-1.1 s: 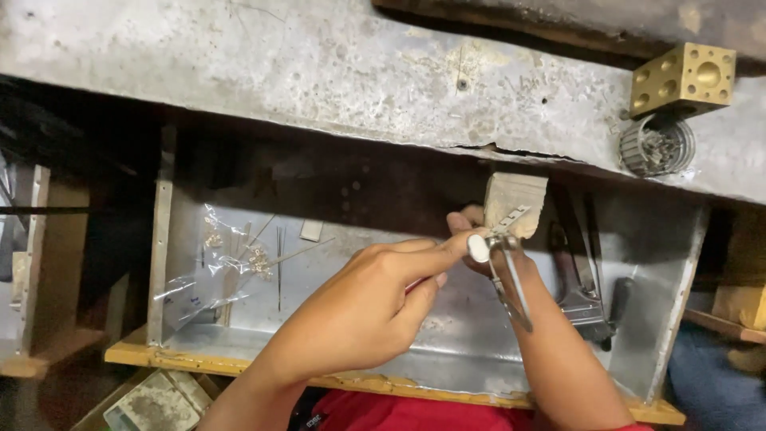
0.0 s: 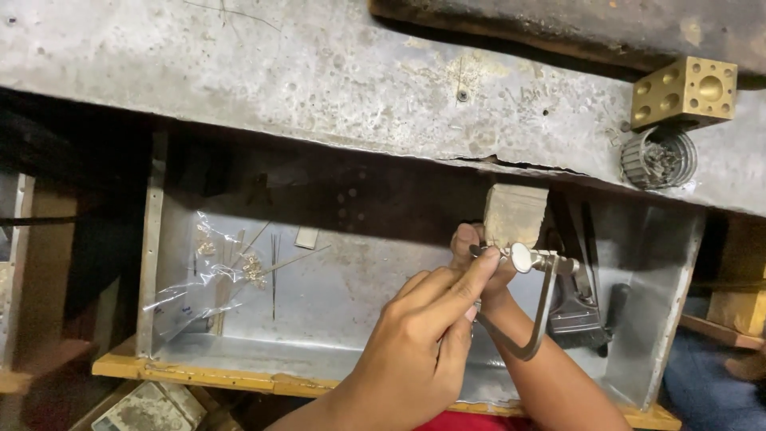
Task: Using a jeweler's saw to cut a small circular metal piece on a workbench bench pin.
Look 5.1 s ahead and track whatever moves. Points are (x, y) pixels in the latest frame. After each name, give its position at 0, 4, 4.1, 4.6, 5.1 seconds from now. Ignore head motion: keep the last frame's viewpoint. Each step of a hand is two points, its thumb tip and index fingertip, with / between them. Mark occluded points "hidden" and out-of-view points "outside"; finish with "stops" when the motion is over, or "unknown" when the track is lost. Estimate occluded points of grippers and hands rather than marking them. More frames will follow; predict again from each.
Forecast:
jeweler's saw: (542, 305) (703, 250) (704, 249) (690, 293) (658, 267)
small pierced metal strip: (536, 254) (676, 161) (678, 162) (686, 171) (652, 152)
red-handled pliers: (470, 314) hidden hidden (345, 269) (355, 254)
left hand: (465, 310)/(494, 253) (241, 381)/(378, 404) (268, 366)/(392, 385) (359, 272)/(318, 233) (362, 255)/(331, 212)
right hand: (473, 233)/(485, 247) (571, 231)/(555, 280) (572, 230)/(558, 282) (551, 256)/(527, 300) (528, 252)/(512, 304)

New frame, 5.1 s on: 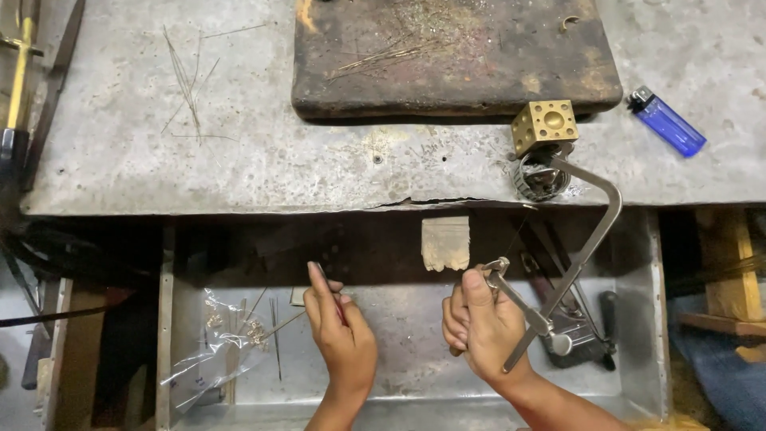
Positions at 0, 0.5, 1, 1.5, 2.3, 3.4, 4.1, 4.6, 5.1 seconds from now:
jeweler's saw: (578, 263) (572, 326) (494, 315) (498, 313) (496, 315) (490, 312) (523, 319) (525, 323) (531, 297)
small pierced metal strip: (545, 171) (542, 243) (480, 266) (485, 263) (479, 261) (446, 258) (453, 264) (449, 268) (445, 272)
red-handled pliers: (334, 299) (379, 329) (406, 357) (409, 347) (405, 334) hidden (420, 312) hidden hidden
left hand: (342, 300)/(308, 266) (382, 327)/(369, 273) (407, 356)/(426, 284) (413, 339)/(431, 277) (411, 326)/(425, 278) (407, 326)/(424, 274) (414, 327)/(427, 273) stops
right hand: (471, 270)/(471, 320) (462, 279)/(467, 307) (441, 286)/(452, 304) (452, 275)/(464, 298) (439, 274)/(442, 289) (430, 285)/(450, 290) (460, 268)/(464, 276) (473, 272)/(479, 272) (475, 266)/(473, 269)

